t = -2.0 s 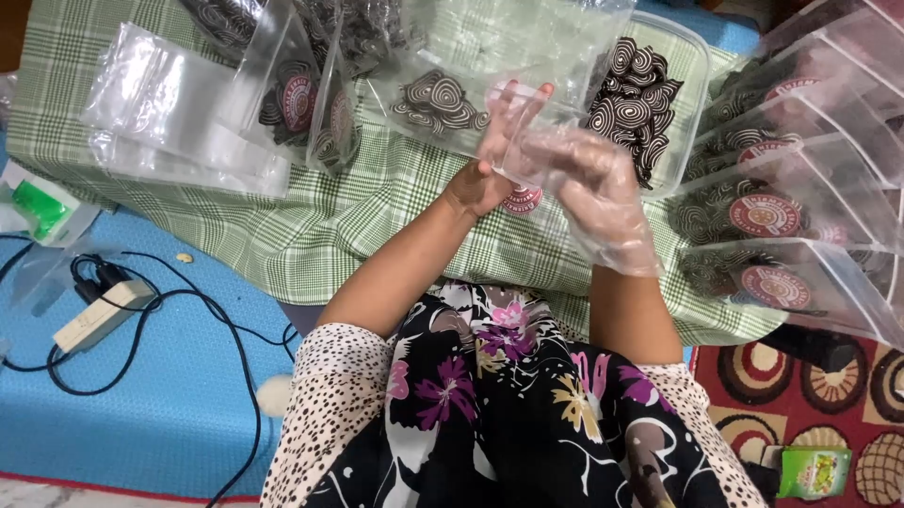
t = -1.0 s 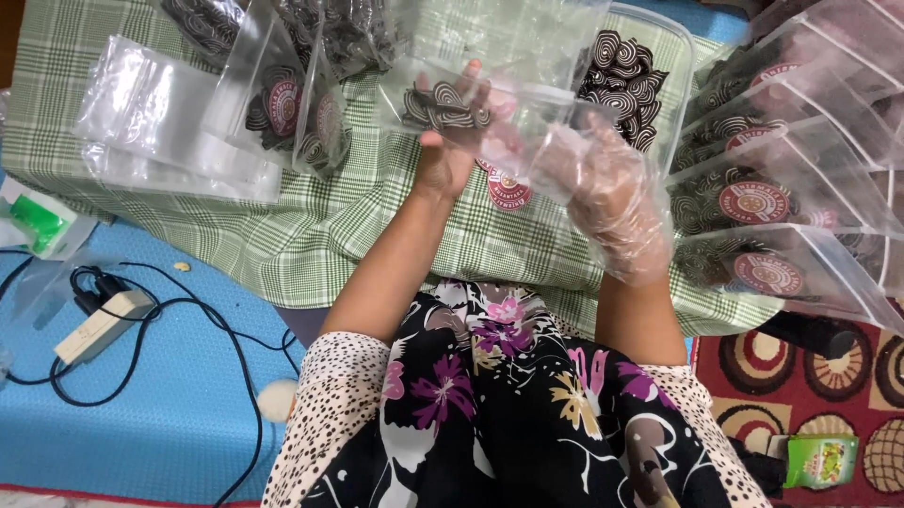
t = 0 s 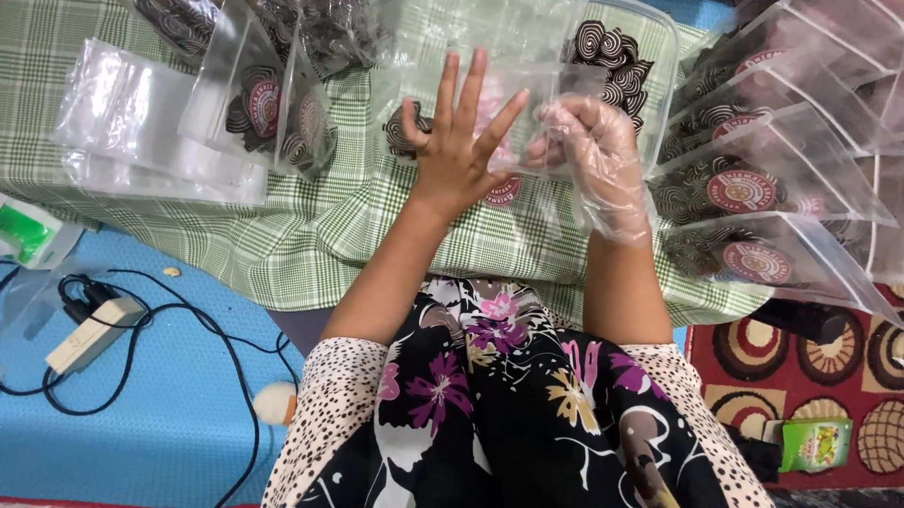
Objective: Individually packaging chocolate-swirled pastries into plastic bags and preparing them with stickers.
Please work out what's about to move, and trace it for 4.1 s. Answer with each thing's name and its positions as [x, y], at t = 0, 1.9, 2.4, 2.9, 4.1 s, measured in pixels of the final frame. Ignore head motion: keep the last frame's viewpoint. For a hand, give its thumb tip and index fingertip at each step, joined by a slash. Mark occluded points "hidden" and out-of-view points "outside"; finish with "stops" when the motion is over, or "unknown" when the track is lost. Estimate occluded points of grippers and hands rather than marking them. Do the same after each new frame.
clear plastic bag with swirled pastries: [492, 120] [476, 130] [475, 128] [470, 127] [467, 127]
left hand: [530, 171]/[520, 96] [518, 192]/[500, 116] [518, 188]/[499, 114] stops
right hand: [551, 116]/[537, 115] [557, 139]/[547, 108] [554, 148]/[546, 121] [558, 144]/[555, 122] [598, 138]/[601, 108]

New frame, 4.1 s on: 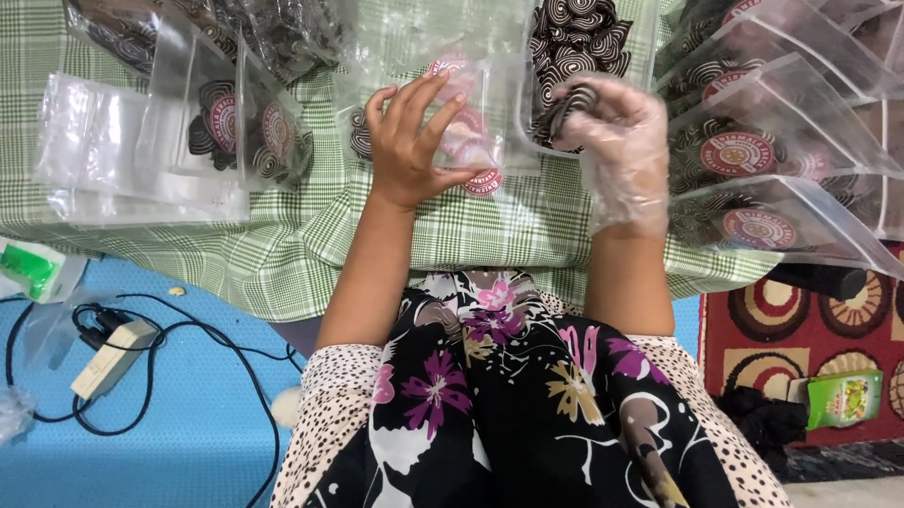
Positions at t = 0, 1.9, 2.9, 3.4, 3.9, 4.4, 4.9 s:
handful of chocolate-swirled pastries: [572, 107] [443, 141] stops
right hand: [568, 117]/[568, 85] [574, 139]/[580, 137] [606, 104]/[574, 71] [576, 143]/[556, 137] [577, 115]/[557, 106] [600, 105]/[558, 110] [558, 105]/[550, 79]

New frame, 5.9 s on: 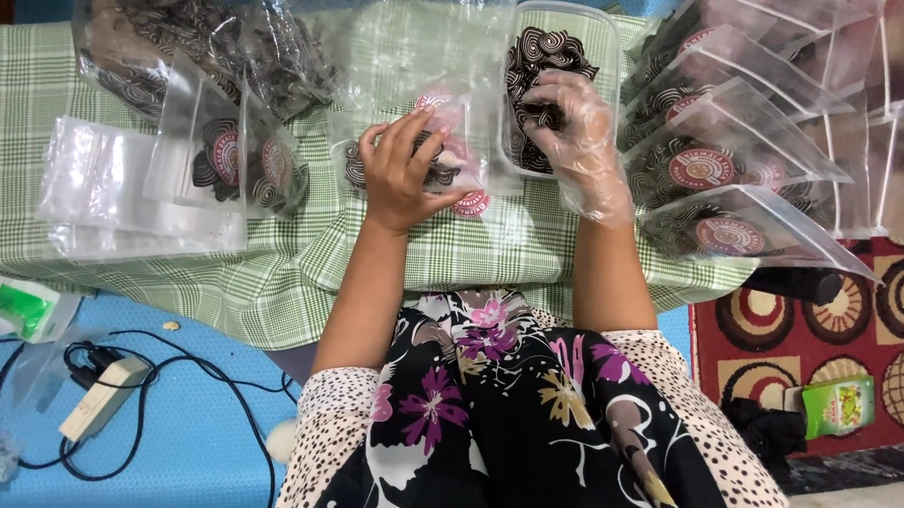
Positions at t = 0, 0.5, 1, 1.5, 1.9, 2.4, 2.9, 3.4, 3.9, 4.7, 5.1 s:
clear plastic bag with swirled pastries: [427, 148] [425, 147] [427, 148] [429, 146] [425, 144] [424, 142] [387, 108] [366, 109] [420, 134] [426, 139] [427, 139]
handful of chocolate-swirled pastries: [542, 113] [549, 136] [567, 124] [567, 122] [526, 136] [490, 124] hidden hidden hidden hidden hidden
handful of chocolate-swirled pastries: hidden hidden hidden hidden hidden hidden hidden hidden hidden [543, 124] [568, 105]
left hand: [479, 190]/[444, 129] [480, 190]/[444, 129] [480, 189]/[444, 130] [481, 189]/[445, 128] [475, 179]/[449, 131] [476, 182]/[438, 125] [425, 170]/[340, 86] [404, 173]/[339, 73] [475, 178]/[440, 103] [477, 180]/[453, 123] [477, 179]/[452, 122]
right hand: [529, 125]/[525, 101] [543, 144]/[535, 123] [560, 130]/[567, 99] [559, 128]/[560, 97] [516, 151]/[511, 114] [496, 155]/[478, 91] [519, 142]/[524, 113] [562, 103]/[531, 87] [533, 134]/[515, 115] [523, 139]/[526, 112] [554, 120]/[591, 90]

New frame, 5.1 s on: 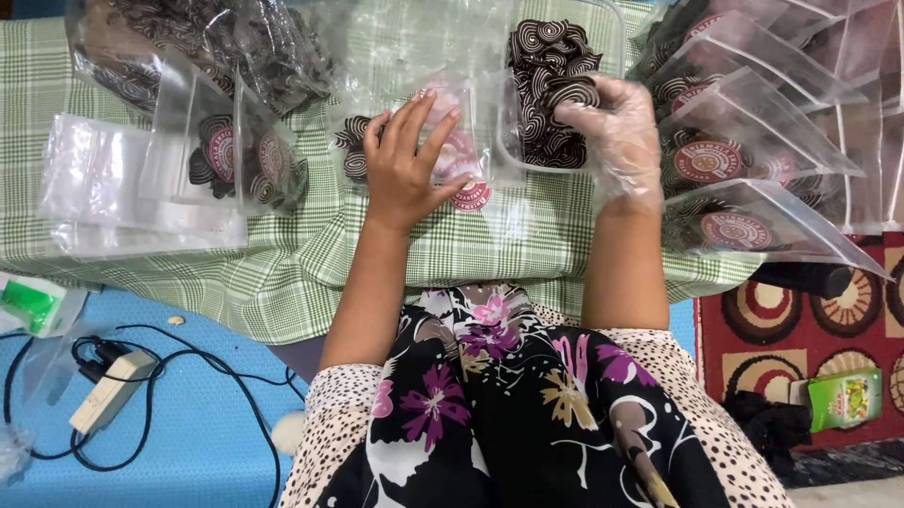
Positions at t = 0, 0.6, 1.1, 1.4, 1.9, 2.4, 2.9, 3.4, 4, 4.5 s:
clear plastic bag with swirled pastries: [427, 133] [427, 134] [430, 133] [430, 134] [394, 118] [348, 136] [404, 116] [422, 136] stops
handful of chocolate-swirled pastries: [571, 97] [545, 120] [493, 128] [454, 147] hidden hidden hidden hidden hidden hidden
left hand: [478, 173]/[452, 115] [474, 176]/[453, 117] [476, 168]/[454, 112] [476, 174]/[451, 111] [430, 157]/[356, 86] [341, 154]/[326, 68] [457, 164]/[390, 83] [476, 170]/[445, 104] [479, 168]/[450, 126] [479, 169]/[451, 124]
right hand: [557, 112]/[595, 81] [535, 139]/[563, 96] [491, 137]/[496, 107] [500, 133]/[493, 104] [559, 140]/[553, 134] [549, 128]/[545, 93] [568, 117]/[539, 93] [555, 98]/[520, 115] [550, 131]/[532, 104] [546, 133]/[529, 115]

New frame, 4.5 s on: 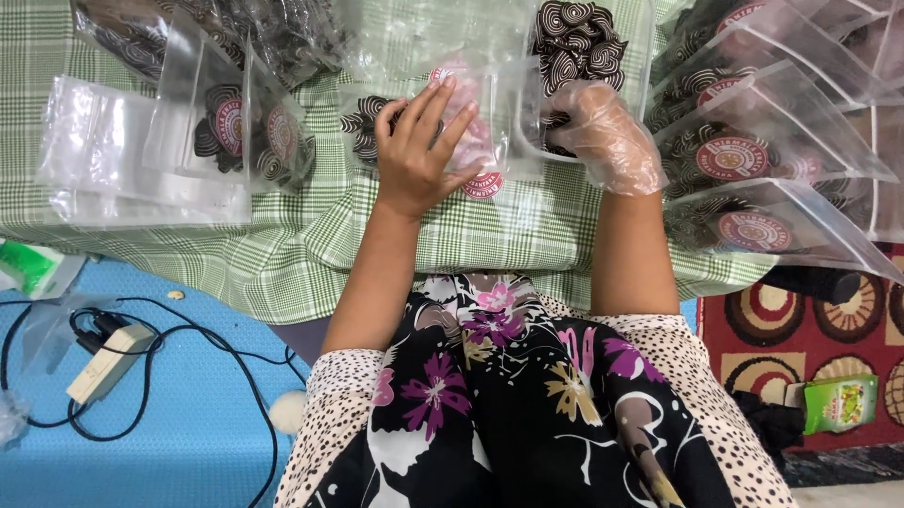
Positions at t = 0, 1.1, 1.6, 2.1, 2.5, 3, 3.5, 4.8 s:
clear plastic bag with swirled pastries: [438, 121] [441, 121] [440, 124] [444, 119] [442, 119] [432, 105] [360, 103] [445, 106]
handful of chocolate-swirled pastries: hidden [597, 96] [562, 128] [505, 136] hidden hidden hidden hidden
left hand: [494, 156]/[469, 108] [494, 156]/[471, 109] [493, 160]/[470, 108] [489, 153]/[465, 107] [489, 153]/[464, 104] [474, 153]/[429, 92] [334, 141]/[296, 59] [482, 148]/[453, 77]
right hand: [566, 122]/[550, 103] [565, 96]/[569, 83] [546, 133]/[551, 110] [516, 139]/[508, 91] [538, 112]/[526, 94] [552, 131]/[543, 111] [546, 145]/[547, 139] [568, 98]/[529, 93]

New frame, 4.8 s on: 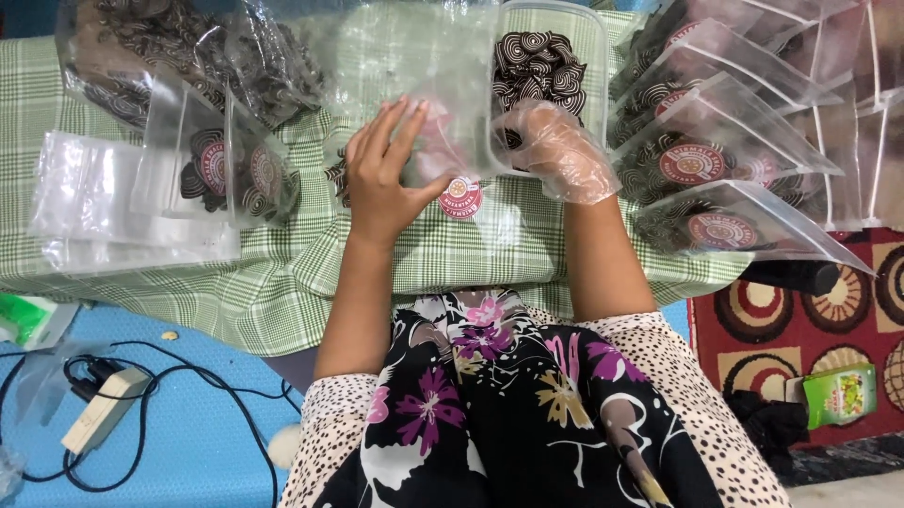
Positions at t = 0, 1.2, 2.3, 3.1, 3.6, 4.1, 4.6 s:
clear plastic bag with swirled pastries: [417, 135] [422, 145] [419, 149] [421, 150] [399, 135] [331, 140] [392, 141]
handful of chocolate-swirled pastries: hidden hidden [549, 116] [498, 139] hidden hidden hidden
left hand: [456, 171]/[421, 109] [465, 175]/[452, 130] [465, 178]/[441, 129] [470, 188]/[443, 135] [436, 177]/[389, 120] [347, 176]/[297, 111] [426, 174]/[384, 118]
right hand: [531, 120]/[493, 118] [532, 116]/[526, 118] [525, 124]/[534, 93] [483, 161]/[484, 120] [536, 127]/[527, 118] [518, 149]/[515, 135] [541, 146]/[537, 116]

